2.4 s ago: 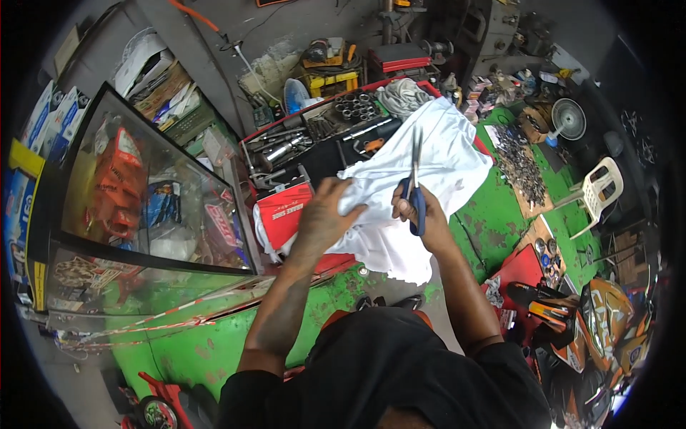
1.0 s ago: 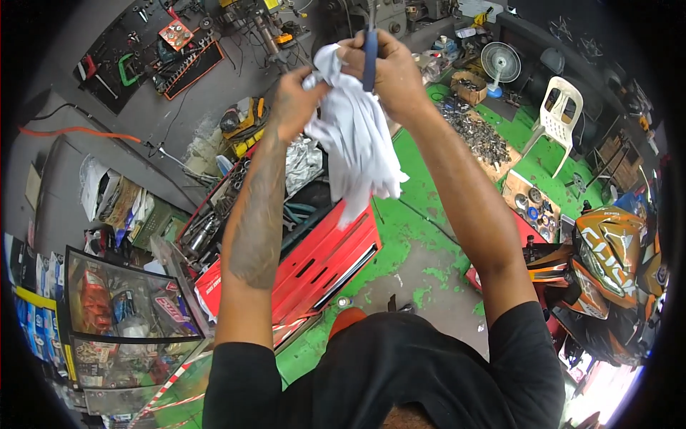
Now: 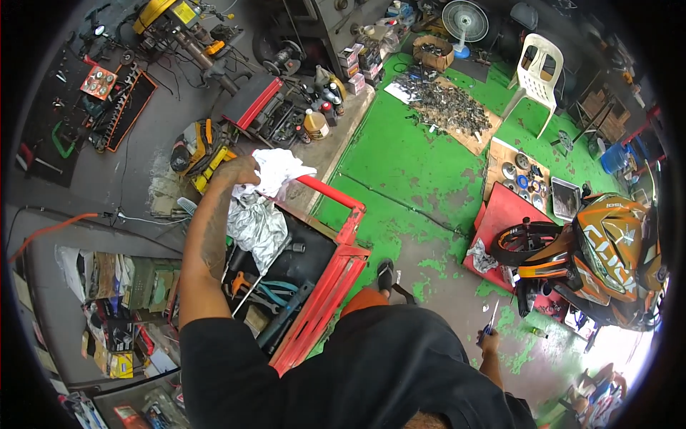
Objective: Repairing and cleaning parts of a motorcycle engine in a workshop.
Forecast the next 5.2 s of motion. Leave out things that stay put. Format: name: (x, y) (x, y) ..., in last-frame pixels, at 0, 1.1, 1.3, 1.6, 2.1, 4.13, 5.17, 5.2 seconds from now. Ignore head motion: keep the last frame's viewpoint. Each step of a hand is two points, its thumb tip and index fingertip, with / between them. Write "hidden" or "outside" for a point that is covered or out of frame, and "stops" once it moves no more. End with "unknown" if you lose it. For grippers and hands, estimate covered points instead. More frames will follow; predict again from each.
blue-handled scissors: (489, 327) (515, 286) (504, 243) (478, 245) (441, 388) hidden hidden hidden
small white rag: hidden (265, 160) (380, 175) (482, 213) (515, 181) hidden (553, 398) (553, 396)
left hand: (254, 182)/(256, 174) (257, 146)/(248, 134) (370, 170)/(363, 150) (474, 198)/(471, 189) (528, 174)/(522, 166) (235, 230)/(236, 208) (541, 373)/(542, 368) (537, 368)/(537, 362)
right hand: (482, 331)/(481, 329) (494, 287)/(494, 287) (490, 247)/(493, 241) (487, 255)/(489, 243) (433, 386)/(422, 391) (490, 358)/(492, 351) (559, 398)/(555, 392) (559, 396)/(554, 391)

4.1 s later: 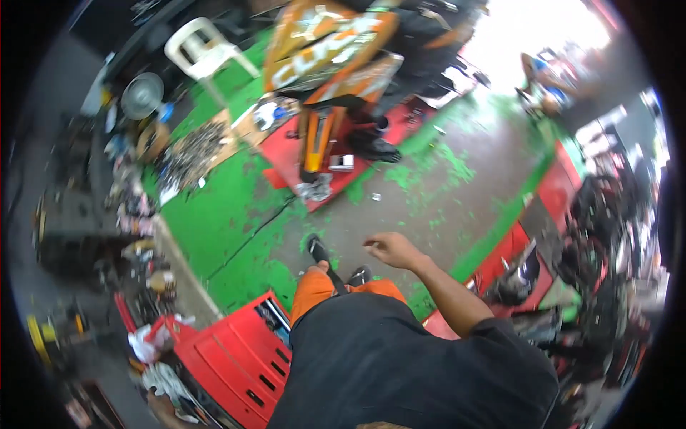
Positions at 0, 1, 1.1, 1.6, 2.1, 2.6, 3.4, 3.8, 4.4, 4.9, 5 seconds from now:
small white rag: hidden (494, 168) (492, 166) (461, 202) (479, 214) (443, 252) (447, 253) (446, 269) (449, 271) (419, 281) (418, 282)
red tool cart drawer: (274, 317) (274, 317) (274, 317) (274, 317) (292, 338) (288, 349) stops
T-handle socket wrench: hidden hidden hidden hidden hidden (289, 339) (289, 339) (289, 339) (289, 339) (279, 329) (279, 331)
slim T-handle wrench: hidden hidden hidden hidden hidden hidden (290, 326) (289, 333) (271, 329) (273, 345) (273, 345)
left hand: (164, 386)/(153, 376) (433, 186)/(427, 182) (423, 189)/(416, 186) (327, 340)/(320, 341) (276, 351)/(274, 353) (306, 343)/(300, 340) (313, 324)/(304, 326) (295, 330)/(294, 334) (285, 324)/(276, 326) (296, 335)/(292, 333) (297, 333)/(293, 331)
right hand: (371, 249)/(368, 242) (499, 159)/(487, 163) (497, 158)/(487, 162) (470, 188)/(470, 197) (485, 215)/(491, 208) (448, 241)/(457, 235) (449, 243)/(455, 241) (458, 263)/(462, 258) (461, 265)/(464, 262) (427, 278)/(423, 275) (426, 278)/(420, 274)

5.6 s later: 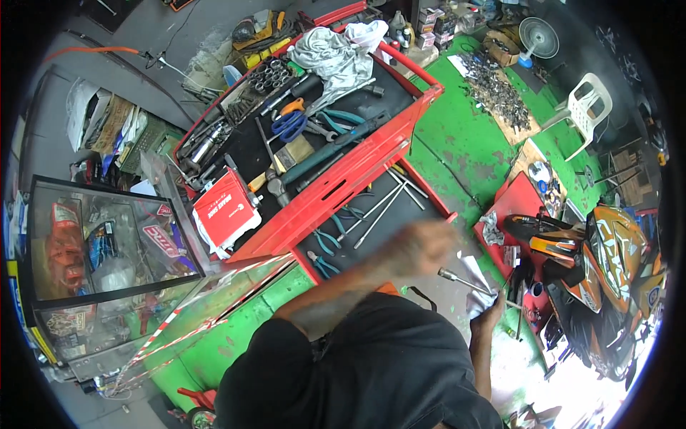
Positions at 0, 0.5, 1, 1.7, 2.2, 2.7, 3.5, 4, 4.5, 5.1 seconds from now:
small white rag: (476, 287) (462, 337) (433, 363) (472, 366) (506, 395) (507, 422) (528, 411) (533, 390) (537, 369) (538, 358)
red tool cart drawer: (372, 220) (372, 220) (372, 220) (371, 184) (385, 207) stops
T-handle socket wrench: (479, 289) (467, 342) (437, 367) (474, 368) (506, 391) (553, 377) (522, 380) (513, 351) (512, 351) hidden
left hand: (446, 254)/(453, 242) (294, 129)/(297, 105) (379, 151)/(381, 135) (383, 241)/(389, 227) (498, 378)/(500, 372) (543, 381)/(539, 379) (530, 380)/(530, 376) (522, 351)/(521, 350) (521, 350)/(521, 349) (540, 318)/(544, 313)
right hand: (506, 290)/(494, 287) (478, 348)/(471, 339) (446, 370)/(440, 360) (481, 383)/(478, 369) (516, 402)/(509, 391) (513, 425)/(513, 420) (530, 412)/(528, 407) (533, 390)/(534, 386) (536, 373)/(538, 368) (541, 361)/(541, 355)

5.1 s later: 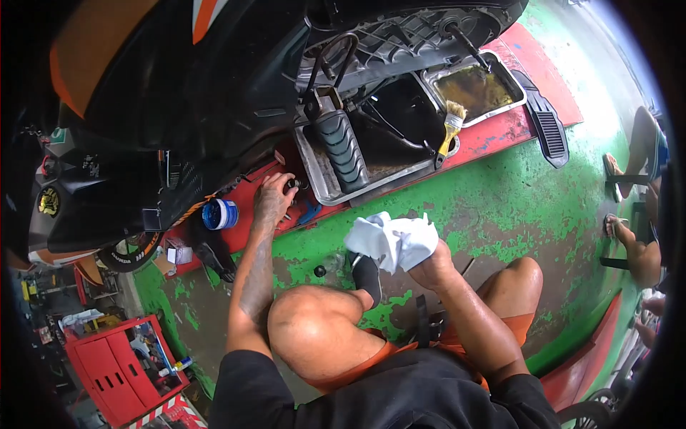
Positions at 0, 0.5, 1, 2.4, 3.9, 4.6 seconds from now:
small white rag: (392, 240) (409, 200) (446, 196) (451, 221) (447, 223) (439, 229)
short steel sleeve: (290, 184) (330, 191) (403, 203) (436, 217) (246, 219) hidden
left hand: (298, 193)/(294, 178) (388, 232)/(414, 185) (414, 219)/(403, 210) (424, 230)/(417, 219) (250, 225)/(244, 215) (298, 195)/(293, 178)
right hand: (417, 229)/(396, 221) (417, 199)/(403, 187) (449, 193)/(439, 182) (439, 214)/(429, 200) (460, 222)/(446, 199) (449, 231)/(439, 208)

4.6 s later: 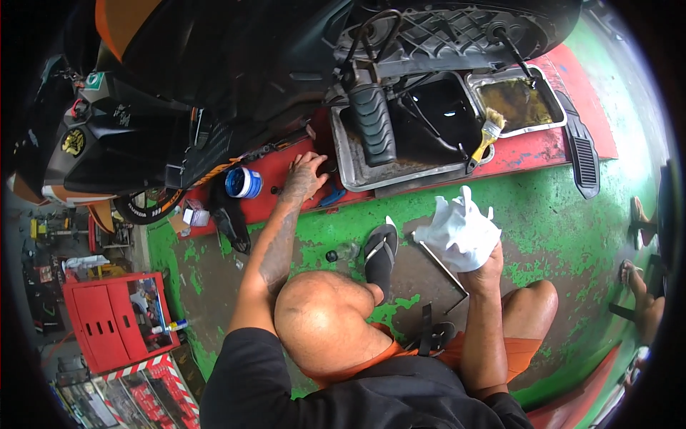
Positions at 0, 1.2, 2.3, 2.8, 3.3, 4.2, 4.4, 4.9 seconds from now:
small white rag: (461, 232) (491, 204) (498, 175) (478, 187) (503, 180) (476, 225) (490, 223) (493, 234)
metal shaft with bearing: (322, 172) (496, 225) (451, 210) (458, 192) (497, 175) (467, 228) (464, 208) (472, 218)
left hand: (325, 176)/(323, 158) (474, 242)/(519, 196) (484, 217)/(451, 209) (475, 201)/(469, 191) (477, 219)/(507, 179) (465, 249)/(496, 212) (468, 240)/(490, 193) (459, 230)/(500, 207)
right hand: (470, 236)/(465, 211) (479, 216)/(476, 191) (510, 168)/(515, 149) (495, 181)/(497, 160) (507, 185)/(508, 169) (460, 223)/(459, 198) (461, 231)/(466, 211) (472, 243)/(473, 218)

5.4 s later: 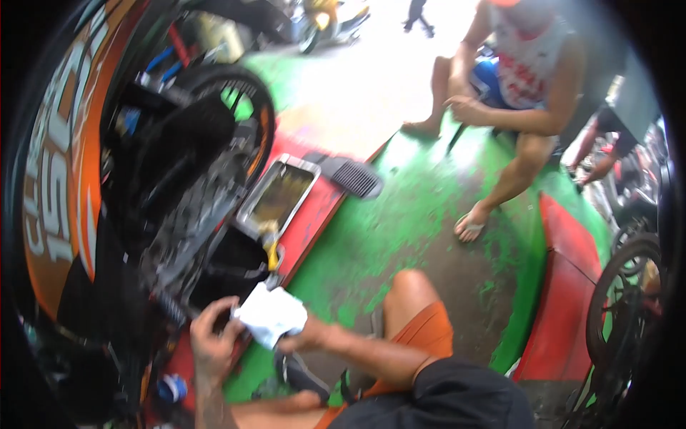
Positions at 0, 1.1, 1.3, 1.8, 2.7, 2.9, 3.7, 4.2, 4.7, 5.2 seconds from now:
small white rag: (271, 314) (311, 290) (317, 291) (325, 290) (320, 295) (311, 299) (285, 324) (247, 350) (280, 339) (319, 340)
metal shaft with bearing: (233, 314) (198, 397) (195, 382) (196, 365) (193, 369) (193, 368) (202, 367) (230, 359) (203, 340) (207, 336)
left hand: (242, 323)/(237, 303) (206, 394)/(199, 386) (200, 382)/(192, 376) (199, 362)/(193, 363) (196, 371)/(188, 366) (196, 369)/(188, 363) (210, 372)/(193, 361) (245, 372)/(228, 349) (209, 344)/(196, 334) (215, 343)/(202, 331)
right hand: (266, 332)/(247, 316) (314, 276)/(300, 270) (317, 274)/(306, 269) (327, 273)/(316, 270) (323, 281)/(312, 276) (312, 289)/(302, 280) (289, 326)/(280, 315) (246, 359)/(242, 360) (278, 338)/(269, 334) (323, 330)/(309, 320)

